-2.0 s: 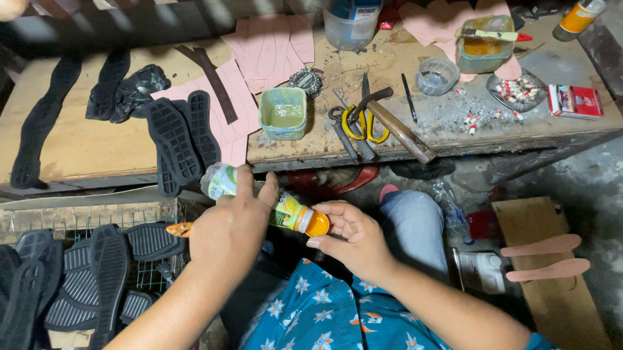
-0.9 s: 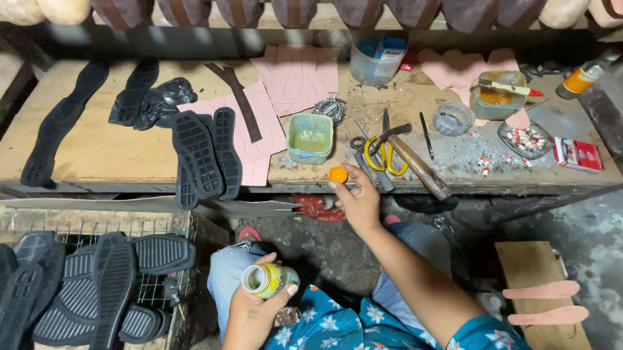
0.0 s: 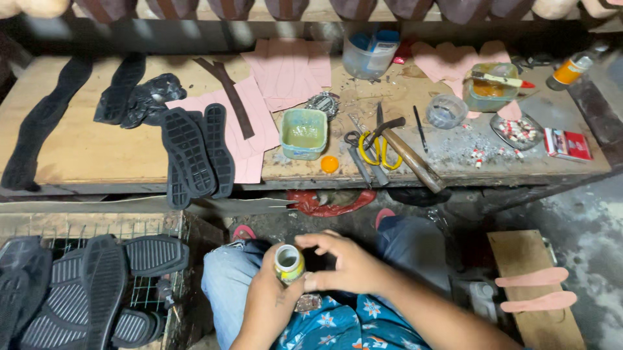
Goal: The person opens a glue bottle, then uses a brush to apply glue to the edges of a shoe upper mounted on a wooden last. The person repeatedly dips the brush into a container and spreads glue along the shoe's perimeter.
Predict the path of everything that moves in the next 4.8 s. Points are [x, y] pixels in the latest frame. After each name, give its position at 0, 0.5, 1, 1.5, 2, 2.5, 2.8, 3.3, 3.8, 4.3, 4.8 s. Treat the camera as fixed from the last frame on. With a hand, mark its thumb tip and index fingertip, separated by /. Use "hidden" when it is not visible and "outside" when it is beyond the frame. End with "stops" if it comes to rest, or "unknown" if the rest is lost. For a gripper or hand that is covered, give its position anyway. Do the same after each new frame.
yellow-labelled plastic bottle: [289, 265] [405, 133] [411, 78] [403, 73] [409, 77] stops
small brush with orange-tipped wooden handle: [306, 303] [300, 275] [279, 257] [305, 242] [290, 245] [293, 244] [302, 241] [341, 229] [352, 217] [352, 246] [344, 260]
left hand: [307, 276]/[290, 249] [295, 232]/[310, 236] [268, 226]/[274, 216] [296, 216]/[294, 204] [280, 221]/[278, 210] [283, 225]/[279, 213] [288, 221]/[284, 212] [317, 218]/[321, 211] [356, 306]/[353, 300] [306, 253]/[308, 247] [314, 245]/[315, 250]
right hand: [312, 280]/[302, 239] [397, 149]/[407, 118] [400, 79]/[420, 60] [389, 103]/[409, 83] [394, 104]/[416, 87] [392, 107]/[418, 88] [398, 115]/[413, 108] [347, 249]/[337, 227] [359, 234]/[345, 227] [362, 257]/[345, 254] [355, 266]/[339, 265]

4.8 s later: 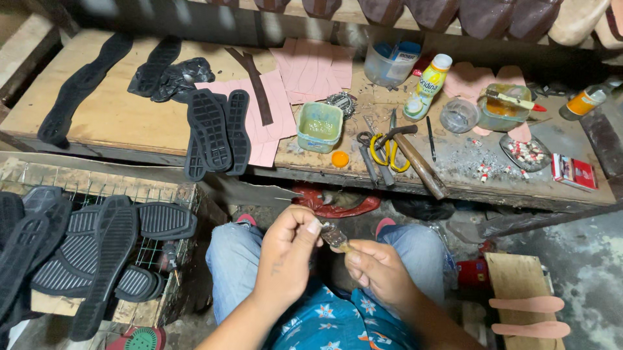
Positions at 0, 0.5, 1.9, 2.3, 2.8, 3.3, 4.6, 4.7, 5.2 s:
small brush with orange-tipped wooden handle: [343, 245] [379, 187] [362, 144] [361, 145] [359, 153] [362, 151] [351, 158] [349, 153] [356, 140]
left hand: [318, 223]/[318, 228] [253, 220]/[256, 220] [262, 214]/[258, 213] [322, 185]/[315, 175] [345, 172]/[333, 154] stops
right hand: [352, 255]/[336, 254] [388, 193]/[392, 181] [348, 152]/[353, 149] [349, 152]/[352, 149] [349, 159]/[349, 155] [352, 154]/[357, 150] [349, 164]/[347, 157] [346, 162]/[346, 155] [346, 150]/[347, 146]

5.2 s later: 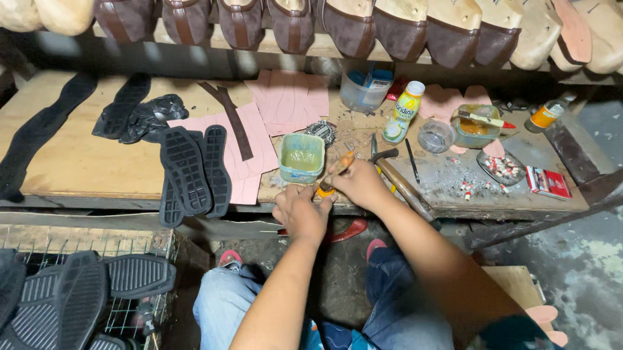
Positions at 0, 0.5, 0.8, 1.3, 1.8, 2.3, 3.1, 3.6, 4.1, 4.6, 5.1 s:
small brush with orange-tipped wooden handle: [338, 169] [341, 172] [333, 178] [337, 179] [339, 179] [346, 190] [327, 177] [340, 179] [340, 187] [333, 179] [333, 179]
right hand: [329, 180]/[330, 176] [335, 182]/[335, 176] [329, 185]/[329, 180] [336, 185]/[331, 179] [333, 190]/[331, 184] [339, 195]/[336, 189] [325, 186]/[326, 184] [331, 186]/[332, 181] [339, 194]/[333, 187] [333, 188]/[328, 183] [330, 188]/[328, 183]

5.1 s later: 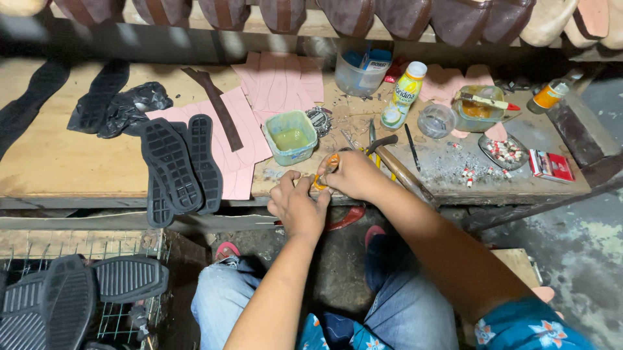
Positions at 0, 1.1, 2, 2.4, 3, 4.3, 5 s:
small brush with orange-tipped wooden handle: [328, 169] [337, 166] [342, 165] [329, 169] [333, 171] [348, 159] [411, 235]
left hand: [328, 195]/[313, 180] [327, 196]/[314, 183] [328, 196]/[314, 184] [327, 194]/[314, 182] [328, 195]/[313, 186] [325, 197]/[314, 184] [314, 195]/[297, 189]
right hand: [326, 178]/[323, 174] [328, 176]/[331, 173] [329, 174]/[332, 170] [325, 177]/[326, 171] [331, 180]/[326, 173] [339, 172]/[341, 164] [404, 247]/[412, 223]

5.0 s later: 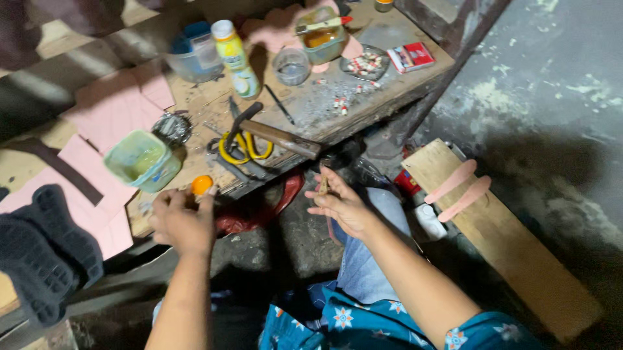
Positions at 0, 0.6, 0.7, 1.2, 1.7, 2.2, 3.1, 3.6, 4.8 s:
small brush with orange-tipped wooden handle: [323, 182] [333, 158] [330, 161] [325, 168] [335, 155] [339, 154] [314, 178] [326, 162] [349, 147]
right hand: [320, 196]/[321, 169] [330, 166]/[329, 153] [328, 167]/[326, 155] [327, 173]/[326, 161] [336, 160]/[332, 152] [336, 162]/[334, 156] [318, 190]/[314, 173] [323, 171]/[329, 153] [340, 153]/[346, 140]

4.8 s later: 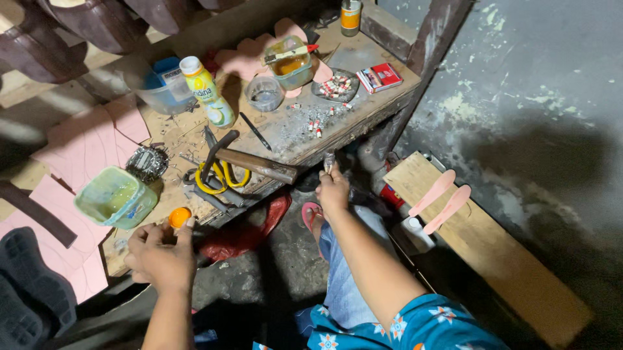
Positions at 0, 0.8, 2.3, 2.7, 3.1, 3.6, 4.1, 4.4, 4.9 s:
small brush with orange-tipped wooden handle: [329, 166] [313, 183] [308, 193] [295, 201] [335, 160] [308, 193] [342, 161] [281, 215] [304, 194]
right hand: [321, 173]/[326, 160] [313, 191]/[314, 203] [309, 200]/[305, 189] [299, 205]/[296, 181] [326, 166]/[339, 153] [312, 208]/[305, 205] [339, 166]/[334, 162] [285, 222]/[281, 218] [306, 191]/[293, 202]

